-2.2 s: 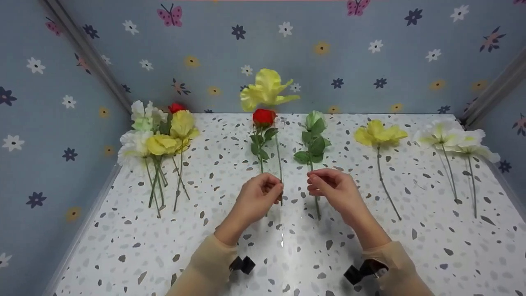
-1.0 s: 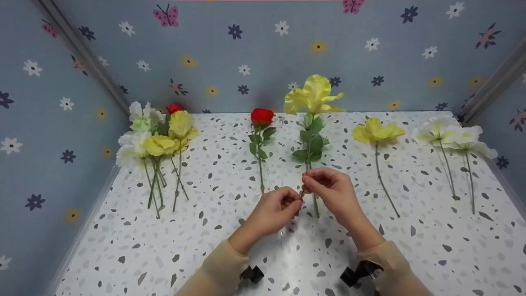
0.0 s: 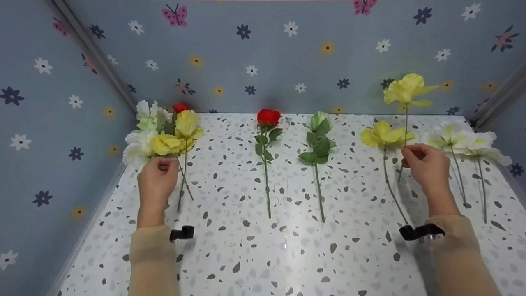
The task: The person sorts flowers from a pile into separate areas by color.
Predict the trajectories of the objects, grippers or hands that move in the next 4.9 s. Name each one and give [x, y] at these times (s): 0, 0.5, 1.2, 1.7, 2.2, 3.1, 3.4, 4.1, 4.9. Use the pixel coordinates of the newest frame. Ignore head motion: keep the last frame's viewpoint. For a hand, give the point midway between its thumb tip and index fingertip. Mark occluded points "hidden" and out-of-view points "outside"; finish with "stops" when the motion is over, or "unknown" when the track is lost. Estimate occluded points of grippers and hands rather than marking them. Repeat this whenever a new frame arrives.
yellow flower: [408, 97] [396, 121] [393, 126] stops
yellow flower: [187, 128] [187, 128] [187, 128] [186, 128] [190, 108] [300, 98] [323, 110] [323, 100] [348, 86]
right hand: [395, 145] [384, 162] [384, 169] [384, 170] [384, 157] [307, 172] [302, 178] [307, 175] [347, 155]

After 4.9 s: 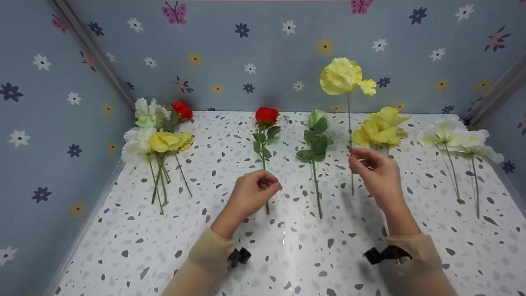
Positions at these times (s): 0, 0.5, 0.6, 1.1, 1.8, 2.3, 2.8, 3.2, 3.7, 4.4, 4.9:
yellow flower: [345, 84] [383, 111] stops
yellow flower: [170, 143] [170, 143] [170, 143] [170, 143] [174, 141] [172, 126] [184, 92] [276, 104] [314, 122] [318, 120] [347, 103]
left hand: [273, 181] [203, 159] [187, 159] [172, 175] [174, 183] [174, 171] [203, 152] [271, 172] [297, 190] [301, 198] [281, 184]
right hand: [344, 152] [381, 153] [381, 155] [379, 159] [379, 159] [379, 160] [368, 150] [316, 162] [300, 172] [303, 172] [338, 154]

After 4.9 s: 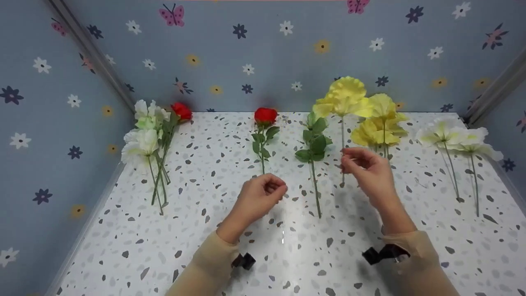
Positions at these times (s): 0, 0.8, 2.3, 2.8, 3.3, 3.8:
yellow flower: [344, 103] [387, 124] stops
white flower: [141, 145] [141, 145] [137, 142] [157, 99] [265, 106] [320, 132]
left hand: [279, 184] [156, 170] [148, 179] [175, 148] [264, 165] [298, 190]
right hand: [336, 153] [380, 159] [380, 160] [381, 153] [328, 158] [298, 174]

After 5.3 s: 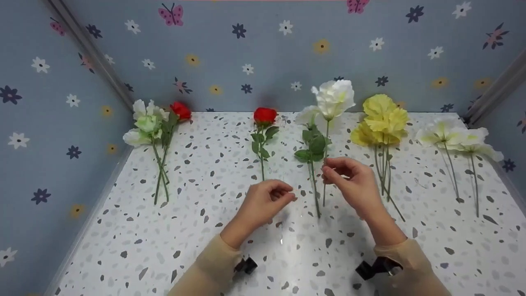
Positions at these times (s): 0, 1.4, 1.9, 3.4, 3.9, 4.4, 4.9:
white flower: [330, 106] [448, 122] stops
pale green rose: [149, 127] [149, 127] [146, 126] [227, 68] [317, 101] [303, 100] [321, 92]
left hand: [285, 189] [158, 180] [153, 184] [237, 158] [292, 190] [297, 195] [299, 199]
right hand: [319, 163] [450, 156] [450, 158] [338, 161] [298, 173] [299, 175] [304, 170]

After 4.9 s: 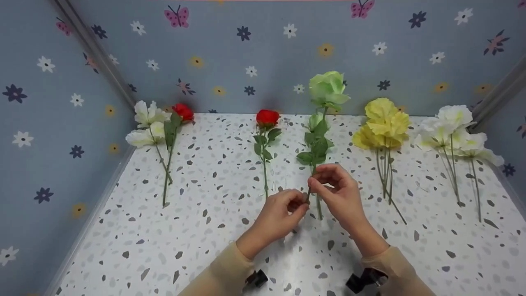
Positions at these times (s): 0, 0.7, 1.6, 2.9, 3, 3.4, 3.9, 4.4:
pale green rose: [327, 95] [312, 114] [307, 130] stops
red rose: [173, 127] [173, 127] [173, 127] [180, 108] [181, 98] [232, 76] [319, 100] [326, 99]
left hand: [302, 201] [243, 167] [155, 180] [178, 165] [184, 161] [237, 159] [292, 192] [299, 197]
right hand: [308, 172] [321, 165] [317, 175] [317, 180] [318, 178] [320, 160] [298, 167] [302, 168]

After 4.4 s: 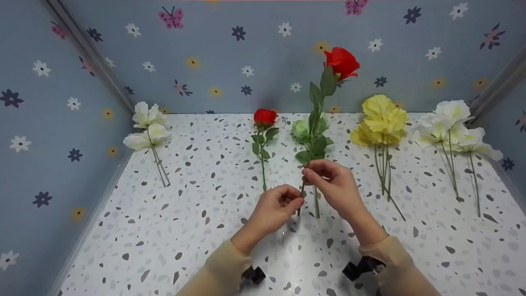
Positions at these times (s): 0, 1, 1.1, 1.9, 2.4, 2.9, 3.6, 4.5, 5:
red rose: [321, 97] [299, 121] [291, 127] [268, 139] stops
white flower: [147, 117] [147, 117] [147, 117] [147, 117] [147, 117] [149, 116] [160, 70] [317, 95] [331, 94]
right hand: [299, 167] [282, 170] [273, 173] [253, 181] [255, 181] [255, 185] [280, 166] [304, 161] [310, 162]

